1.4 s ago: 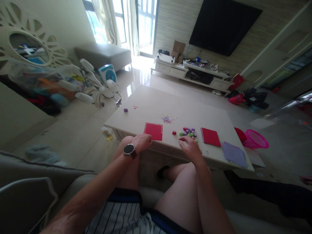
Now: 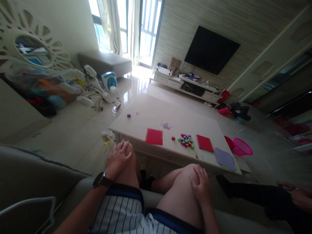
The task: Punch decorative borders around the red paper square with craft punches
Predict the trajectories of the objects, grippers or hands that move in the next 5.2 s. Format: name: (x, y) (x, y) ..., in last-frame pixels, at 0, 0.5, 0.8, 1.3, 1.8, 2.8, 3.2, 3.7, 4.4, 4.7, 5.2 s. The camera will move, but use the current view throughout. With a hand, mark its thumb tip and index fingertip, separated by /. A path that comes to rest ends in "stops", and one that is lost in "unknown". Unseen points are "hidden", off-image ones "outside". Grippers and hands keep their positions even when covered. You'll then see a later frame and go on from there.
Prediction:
purple craft punch: (129, 116) (129, 116) (129, 116) (129, 116) (129, 116) (129, 116) (129, 116) (130, 117) (165, 129) (167, 129) (168, 134)
left hand: (130, 151)/(129, 142) (128, 152)/(126, 142) (126, 152)/(124, 142) (127, 152)/(125, 142) (126, 152)/(125, 142) (132, 142)/(131, 142) (129, 123)/(124, 117) (129, 121)/(130, 119) (167, 133)/(165, 128) (163, 132)/(161, 129) (158, 147)/(160, 147)
right hand: (192, 176)/(194, 167) (190, 173)/(191, 165) (189, 172)/(190, 164) (189, 172)/(189, 164) (188, 174)/(188, 164) (188, 176)/(189, 167) (187, 176)/(188, 167) (185, 173)/(185, 164) (164, 133)/(160, 129) (165, 133)/(164, 130) (167, 138)/(165, 137)

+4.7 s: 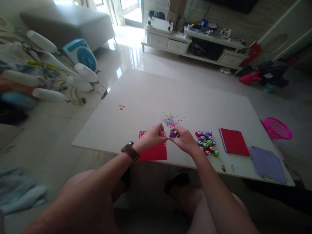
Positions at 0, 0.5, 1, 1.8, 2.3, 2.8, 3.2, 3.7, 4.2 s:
purple craft punch: (173, 135) (175, 140) (174, 143) (174, 145) stops
left hand: (168, 138)/(164, 133) (162, 158)/(165, 159) (165, 157)/(168, 159) (170, 159)/(170, 156) (164, 149)/(160, 146) (165, 150)/(161, 147) (166, 150)/(161, 147) (166, 150)/(161, 147) (172, 144)/(162, 145)
right hand: (170, 138)/(169, 134) (175, 143)/(171, 141) (175, 146)/(169, 143) (175, 147)/(171, 146) (174, 147)/(173, 146) (173, 145)/(172, 146) (172, 146)/(172, 147) (171, 145)/(170, 145) (169, 146)/(172, 146)

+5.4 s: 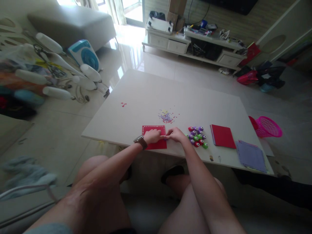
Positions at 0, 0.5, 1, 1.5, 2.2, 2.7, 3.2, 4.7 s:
purple craft punch: hidden (170, 134) (178, 133) hidden hidden (176, 133) (179, 135) hidden
left hand: (166, 135)/(160, 136) (160, 134)/(159, 138) (160, 136)/(159, 138) (160, 135)/(159, 138) (160, 135)/(159, 137) (160, 135)/(159, 137) (160, 135)/(159, 137) (160, 149)/(162, 148)
right hand: (165, 138)/(166, 137) (170, 137)/(167, 134) (179, 136)/(174, 134) (175, 136)/(170, 136) (173, 133)/(171, 133) (175, 137)/(172, 133) (179, 138)/(179, 135) (178, 140)/(177, 138)

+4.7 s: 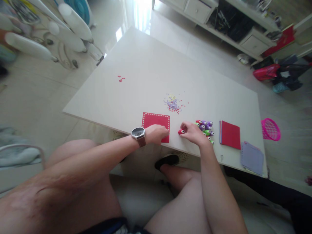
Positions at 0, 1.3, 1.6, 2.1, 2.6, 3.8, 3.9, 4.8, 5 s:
red craft punch: (181, 132) (173, 134) (173, 135) (172, 134) (171, 132) (172, 131) (172, 131) (180, 128) (185, 130)
left hand: (161, 140)/(163, 140) (163, 141)/(163, 138) (162, 137)/(162, 137) (164, 133)/(162, 131) (164, 134)/(162, 130) (175, 129)/(163, 130) (174, 129)/(163, 129) (167, 125)/(162, 129) (166, 125)/(162, 129)
right hand: (182, 133)/(181, 131) (175, 137)/(172, 134) (176, 137)/(172, 135) (171, 134)/(173, 133) (171, 130)/(172, 131) (170, 131)/(173, 129) (169, 131)/(173, 129) (179, 131)/(176, 129) (184, 131)/(180, 130)

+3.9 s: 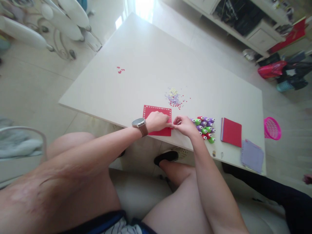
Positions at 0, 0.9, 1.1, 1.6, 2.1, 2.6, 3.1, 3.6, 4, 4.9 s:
red craft punch: (173, 126) (181, 124) (186, 125) hidden hidden hidden hidden (187, 128) stops
tiny red paper cutout: hidden hidden (178, 125) (179, 126) (178, 125) (178, 126) (176, 122) (175, 115) (170, 110) (114, 62)
left hand: (175, 125)/(164, 125) (167, 120)/(163, 124) (167, 120)/(163, 124) (167, 121)/(163, 125) (167, 122)/(163, 125) (167, 122)/(163, 125) (168, 117)/(168, 119) (174, 114)/(173, 116) (171, 110)/(168, 112) (147, 92)/(148, 92)
right hand: (170, 126)/(174, 125) (180, 126)/(177, 124) (185, 127)/(181, 126) (181, 125)/(179, 127) (182, 125)/(178, 127) (181, 127)/(178, 129) (177, 124)/(176, 123) (174, 114)/(179, 110) (169, 110)/(174, 106) (184, 116)/(184, 116)

